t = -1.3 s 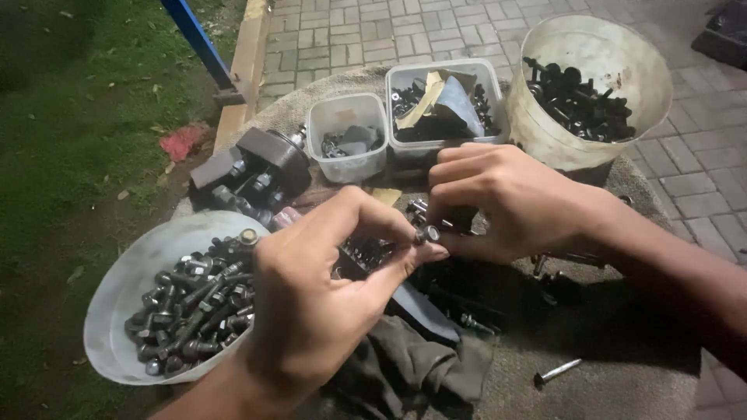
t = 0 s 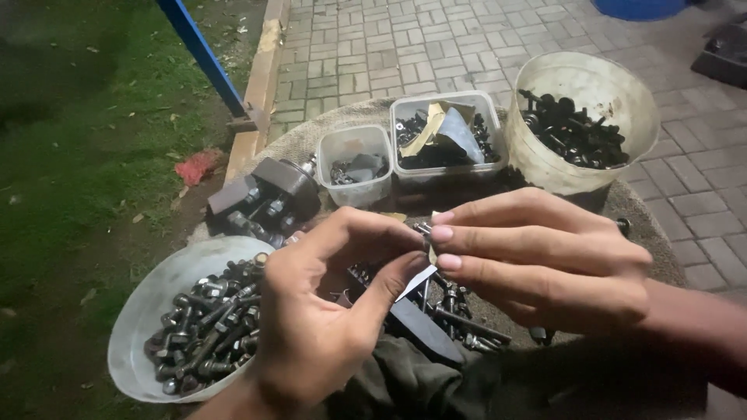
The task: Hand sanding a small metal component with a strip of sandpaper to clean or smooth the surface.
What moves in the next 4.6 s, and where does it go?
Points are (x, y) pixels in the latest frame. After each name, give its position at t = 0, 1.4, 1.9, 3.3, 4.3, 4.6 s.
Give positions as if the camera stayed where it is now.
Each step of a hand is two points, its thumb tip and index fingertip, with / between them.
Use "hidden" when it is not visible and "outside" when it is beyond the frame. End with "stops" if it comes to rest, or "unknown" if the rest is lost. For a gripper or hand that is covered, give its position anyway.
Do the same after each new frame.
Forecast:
small steel bolt: (426, 244) (426, 264) (424, 268) (423, 271) (423, 260) (421, 262)
left hand: (426, 259)/(419, 241) (411, 263)/(423, 259) (412, 264)/(421, 266) (420, 266)/(416, 268) (399, 267)/(425, 256) (406, 263)/(414, 261)
right hand: (441, 273)/(443, 261) (428, 281)/(434, 282) (451, 300)/(455, 257) (438, 307)/(425, 294) (444, 326)/(425, 295) (437, 321)/(425, 303)

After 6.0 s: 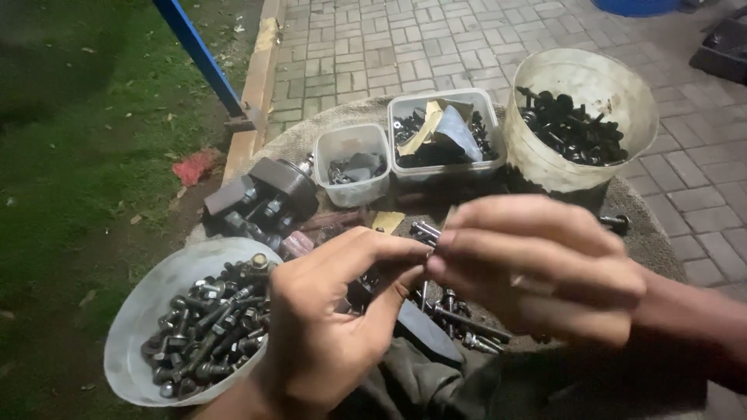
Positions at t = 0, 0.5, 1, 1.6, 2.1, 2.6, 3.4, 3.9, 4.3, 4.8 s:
folded strip of sandpaper: (447, 224) (446, 227) (448, 226) (451, 225) (448, 247) hidden hidden hidden hidden hidden
left hand: (428, 265)/(423, 256) (421, 265)/(423, 252) (419, 264)/(425, 255) (403, 263)/(427, 255) (406, 274)/(427, 269) (422, 271)/(430, 269) (401, 274)/(430, 264) (422, 269)/(427, 263) (383, 275)/(427, 263) (413, 269)/(430, 269)
right hand: (429, 256)/(441, 265) (433, 274)/(430, 281) (427, 283)/(419, 294) (427, 265)/(438, 273) (447, 290)/(428, 292) (430, 284)/(426, 287) (449, 295)/(423, 293) (428, 304)/(427, 304) (468, 306)/(431, 295) (449, 304)/(446, 267)

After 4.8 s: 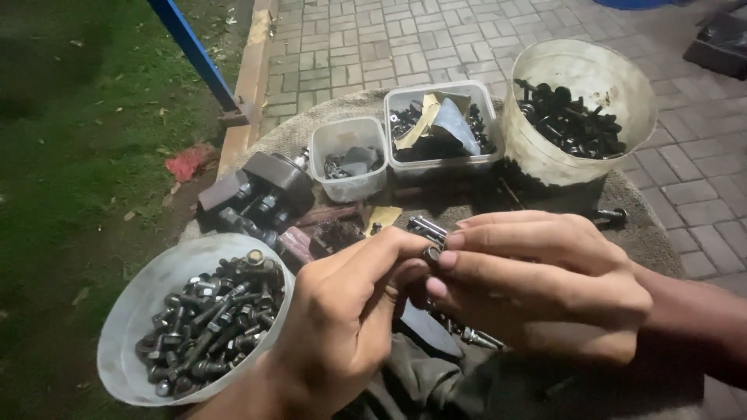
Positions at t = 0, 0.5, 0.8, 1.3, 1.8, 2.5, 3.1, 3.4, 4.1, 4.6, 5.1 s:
folded strip of sandpaper: hidden (446, 237) hidden hidden hidden (462, 204) hidden hidden (450, 227) (447, 226) (454, 210)
left hand: (413, 266)/(430, 266) (422, 275)/(444, 268) (410, 277)/(440, 267) (414, 273)/(440, 266) (402, 279)/(438, 271) (417, 267)/(434, 268) (421, 262)/(431, 276) (414, 266)/(425, 283) (422, 266)/(428, 293) (423, 269)/(422, 303) (416, 262)/(413, 303)
right hand: (449, 301)/(446, 263) (440, 271)/(430, 275) (445, 298)/(426, 297) (444, 272)/(429, 278) (429, 267)/(423, 283) (461, 228)/(457, 235) (423, 273)/(428, 285) (466, 319)/(453, 268) (434, 256)/(429, 274) (431, 261)/(426, 279) (449, 260)/(436, 248)

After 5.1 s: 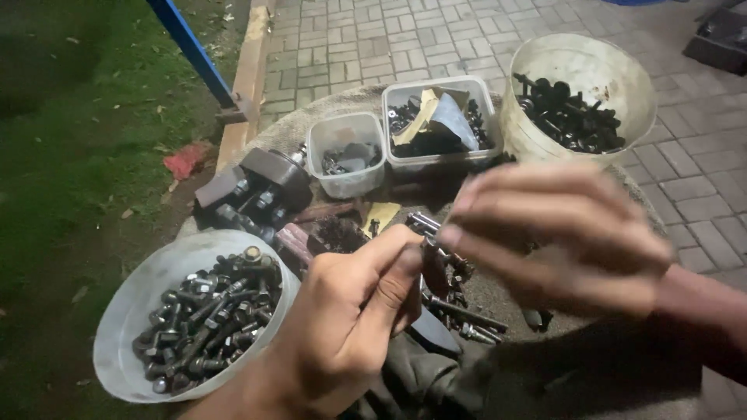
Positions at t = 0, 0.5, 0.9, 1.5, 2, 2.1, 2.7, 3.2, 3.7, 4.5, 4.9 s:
small steel bolt: (428, 246) (436, 255) (440, 258) (438, 270) (442, 278) (441, 275) (434, 265) stops
folded strip of sandpaper: (456, 204) (457, 218) (458, 228) hidden hidden hidden (455, 226) hidden hidden (445, 245) (452, 250)
left hand: (418, 257)/(414, 298) (424, 266)/(428, 300) (432, 275)/(440, 299) (389, 276)/(441, 265) (373, 325)/(440, 271) (376, 315)/(442, 268) (381, 287)/(439, 255) (372, 290)/(434, 252) (373, 290)/(435, 254) (388, 294)/(440, 254) (388, 287)/(439, 256)
right hand: (451, 254)/(438, 243) (430, 289)/(431, 303) (445, 293)/(440, 291) (458, 312)/(449, 305) (459, 341)/(449, 321) (452, 321)/(446, 314) (456, 262)/(449, 268) (443, 279)/(438, 274) (442, 291)/(441, 287) (441, 271)/(437, 282) (431, 301)/(428, 311)

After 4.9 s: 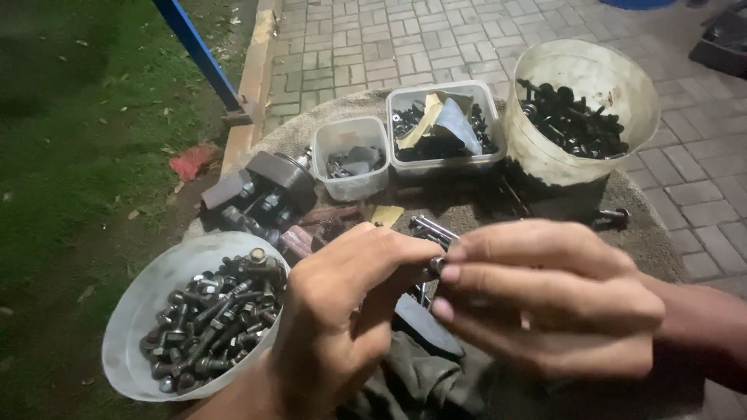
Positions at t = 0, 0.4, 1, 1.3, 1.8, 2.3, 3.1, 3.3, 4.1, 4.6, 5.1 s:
small steel bolt: (435, 266) (440, 271) (435, 265) (436, 268) (435, 264) (436, 263) (436, 261) (432, 254) (434, 255) (409, 257) (396, 240)
folded strip of sandpaper: (451, 252) (458, 256) hidden hidden hidden (451, 240) (454, 234) (453, 231) (450, 222) (437, 233) (442, 238)
left hand: (389, 288)/(439, 258) (392, 293)/(444, 267) (404, 279)/(435, 260) (397, 281)/(440, 263) (390, 279)/(439, 260) (385, 295)/(442, 257) (397, 275)/(437, 264) (387, 280)/(432, 258) (434, 263)/(436, 244) (438, 263)/(417, 246) (417, 255)/(406, 235)
right hand: (431, 302)/(428, 312) (465, 290)/(459, 285) (433, 306)/(427, 315) (418, 296)/(435, 296) (421, 295)/(442, 296) (424, 286)/(433, 303) (443, 279)/(437, 275) (424, 285)/(435, 284) (469, 230)/(453, 230) (441, 249)/(441, 249) (443, 281)/(443, 273)

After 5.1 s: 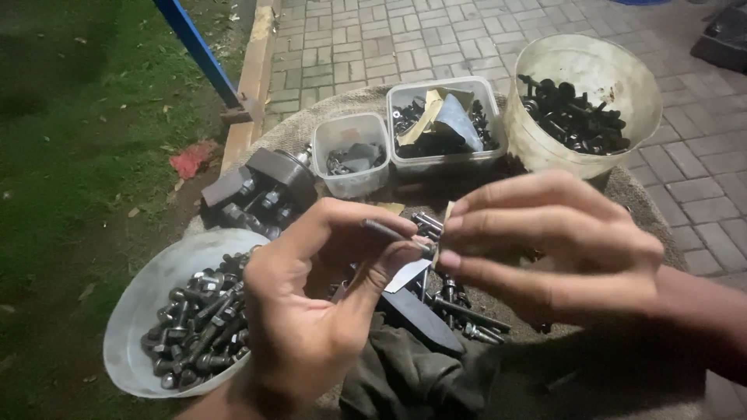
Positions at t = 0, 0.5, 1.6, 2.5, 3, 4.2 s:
small steel bolt: (397, 237) (396, 240) (399, 245) (398, 237) (397, 233) (344, 214)
folded strip of sandpaper: (442, 234) (439, 237) (435, 266) (446, 227) (446, 232) (380, 205)
left hand: (418, 252)/(406, 232) (410, 255)/(406, 235) (409, 258)/(408, 239) (415, 250)/(410, 233) (410, 246)/(408, 225) (338, 206)/(338, 206)
right hand: (444, 277)/(444, 269) (423, 279)/(434, 285) (424, 298)/(425, 311) (437, 259)/(436, 265) (428, 265)/(441, 273) (394, 215)/(391, 202)

